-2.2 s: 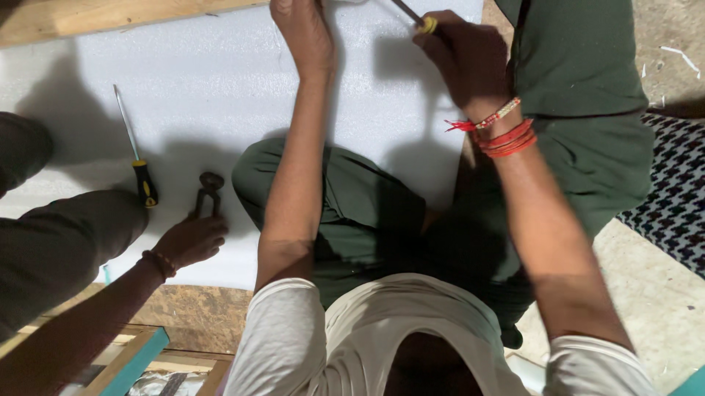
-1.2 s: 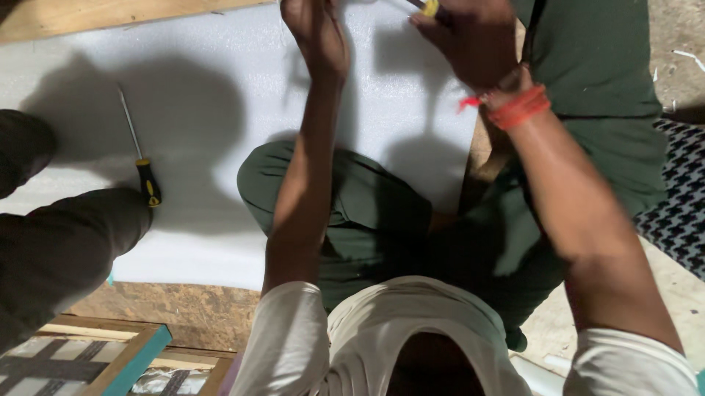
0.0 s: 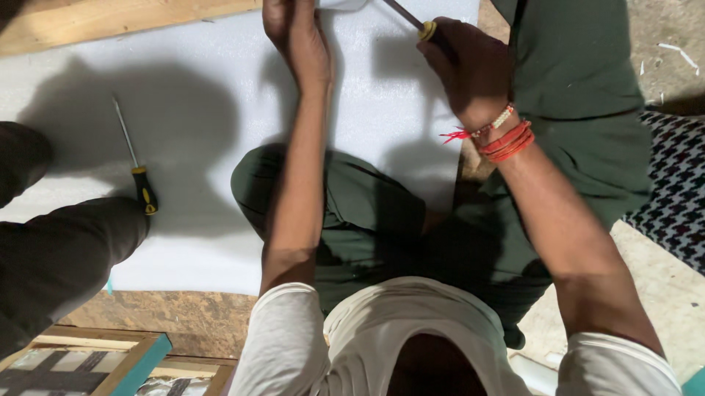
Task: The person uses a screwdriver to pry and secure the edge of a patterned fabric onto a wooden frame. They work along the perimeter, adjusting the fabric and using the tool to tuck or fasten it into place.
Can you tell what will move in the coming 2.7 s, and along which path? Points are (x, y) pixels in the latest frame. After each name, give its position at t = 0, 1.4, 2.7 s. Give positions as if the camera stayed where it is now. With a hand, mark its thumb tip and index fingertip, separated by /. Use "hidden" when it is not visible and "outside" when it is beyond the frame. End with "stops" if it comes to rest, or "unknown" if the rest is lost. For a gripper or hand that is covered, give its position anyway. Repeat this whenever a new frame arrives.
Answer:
fork-tipped screwdriver with dark and yellow handle: (426, 31) (436, 11) hidden
left hand: outside outside/(302, 16) (309, 8)/(305, 15)
right hand: (424, 44)/(430, 33) (433, 24)/(443, 42) unknown

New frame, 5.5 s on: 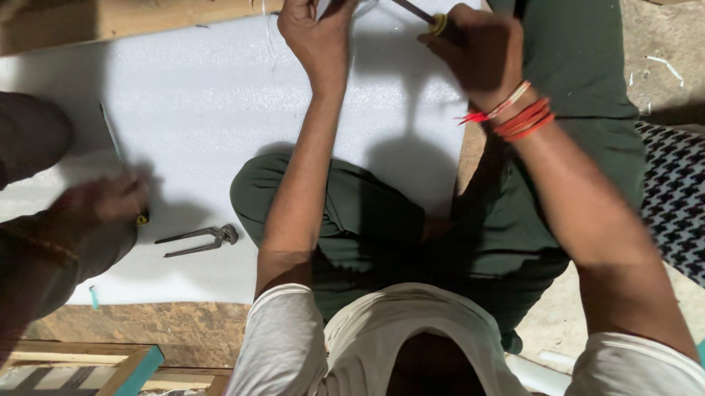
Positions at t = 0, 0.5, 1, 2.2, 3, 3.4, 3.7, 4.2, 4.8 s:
fork-tipped screwdriver with dark and yellow handle: (437, 23) (430, 22) (416, 46) (425, 17) (427, 87) (440, 114) (433, 97) (458, 87) (451, 86)
houndstooth fabric with white backing: (361, 3) (361, 5) hidden outside outside outside (346, 4) stops
left hand: outside outside outside/(330, 10) (157, 90)/(202, 89) outside outside/(298, 26) outside outside/(317, 8) (316, 11)/outside
right hand: (427, 39)/(451, 40) (417, 37)/(434, 35) (403, 54)/(425, 74) (408, 35)/(437, 32) (416, 108)/(432, 103) (423, 137)/(432, 142) (417, 120)/(427, 128) (434, 110)/(442, 117) (436, 108)/(433, 105)

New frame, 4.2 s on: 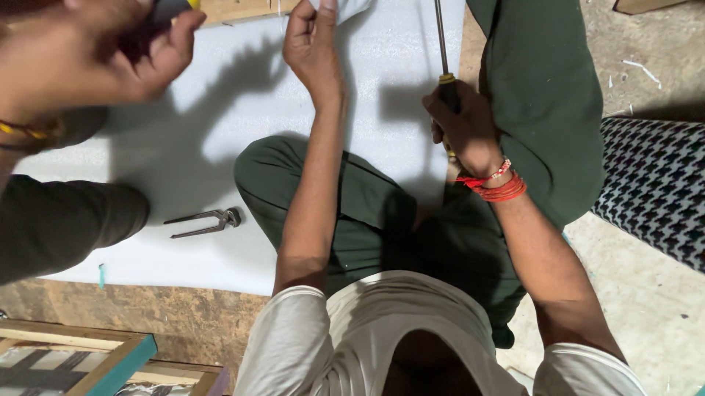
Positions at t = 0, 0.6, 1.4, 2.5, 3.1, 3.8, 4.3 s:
fork-tipped screwdriver with dark and yellow handle: (446, 79) (441, 81) (421, 120) (426, 95) stops
houndstooth fabric with white backing: (350, 8) (349, 5) outside stops
left hand: (322, 4)/(327, 12) (326, 15)/outside (367, 75)/(365, 50) (324, 49)/(313, 35) (324, 49)/(321, 42) (330, 59)/(328, 54) (328, 61)/(328, 56)
right hand: (425, 99)/(432, 108) (428, 100)/(426, 99) (420, 137)/(413, 137) (419, 123)/(416, 116) stops

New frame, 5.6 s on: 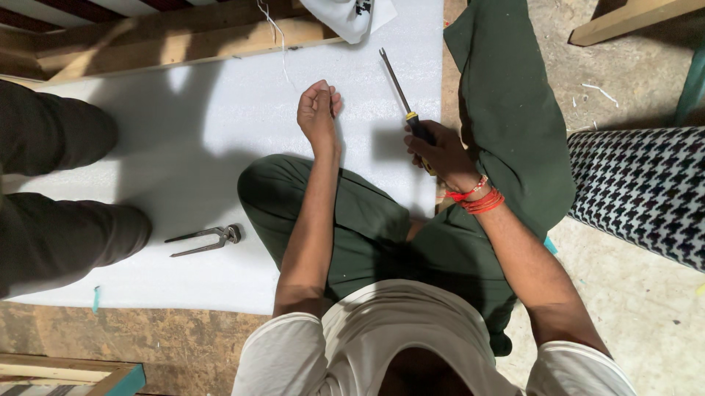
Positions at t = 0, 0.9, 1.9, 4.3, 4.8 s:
fork-tipped screwdriver with dark and yellow handle: (411, 116) (410, 114) (416, 96) (437, 97) (437, 98)
houndstooth fabric with white backing: (342, 15) (338, 23) (355, 21) hidden hidden
left hand: (324, 86)/(326, 83) (305, 21)/(305, 16) (341, 22)/(342, 20) unknown
right hand: (407, 140)/(405, 133) (408, 139)/(406, 134) (413, 123)/(407, 115) (429, 119)/(425, 116) (431, 118)/(426, 116)

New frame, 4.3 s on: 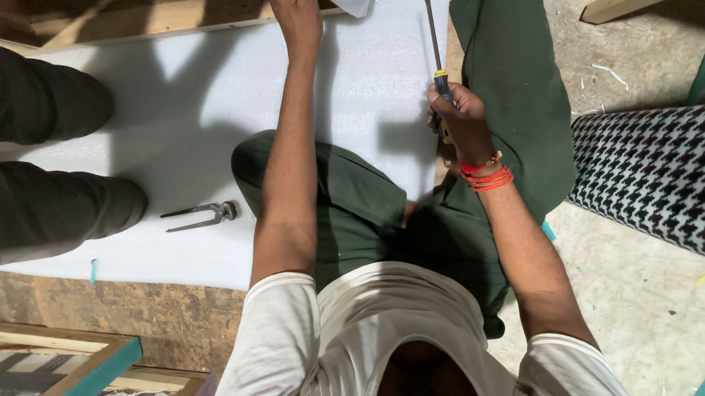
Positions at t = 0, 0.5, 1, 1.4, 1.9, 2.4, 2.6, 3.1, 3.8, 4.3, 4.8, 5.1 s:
fork-tipped screwdriver with dark and yellow handle: (441, 74) (442, 75) (441, 76) (439, 74) (441, 73) (439, 72) (438, 73) (442, 67) (423, 75) outside stops
right hand: (432, 96)/(428, 94) (434, 95)/(429, 94) (433, 96)/(429, 95) (433, 96)/(427, 93) (431, 92)/(429, 96) (430, 94)/(427, 94) (430, 93)/(426, 92) (431, 86)/(427, 88) (430, 85)/(424, 89) outside/(417, 10) (422, 2)/(413, 13) outside/(414, 7)

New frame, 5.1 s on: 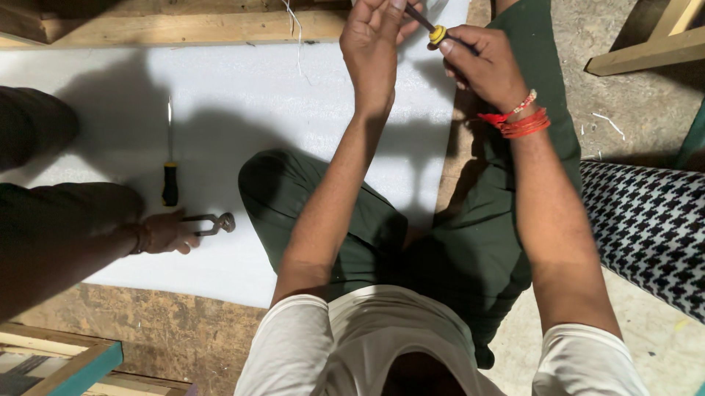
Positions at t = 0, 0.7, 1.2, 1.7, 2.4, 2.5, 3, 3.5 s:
fork-tipped screwdriver with dark and yellow handle: (437, 34) (432, 30) (439, 21) (433, 25) outside outside (437, 33) (439, 42)
left hand: (395, 1)/outside (391, 0)/outside (398, 2)/outside (395, 1)/(411, 4) outside outside (349, 20)/outside (378, 37)/(383, 26)
right hand: (444, 43)/(433, 47) (441, 40)/(435, 43) (440, 47)/(446, 17) (439, 50)/(445, 35) unknown

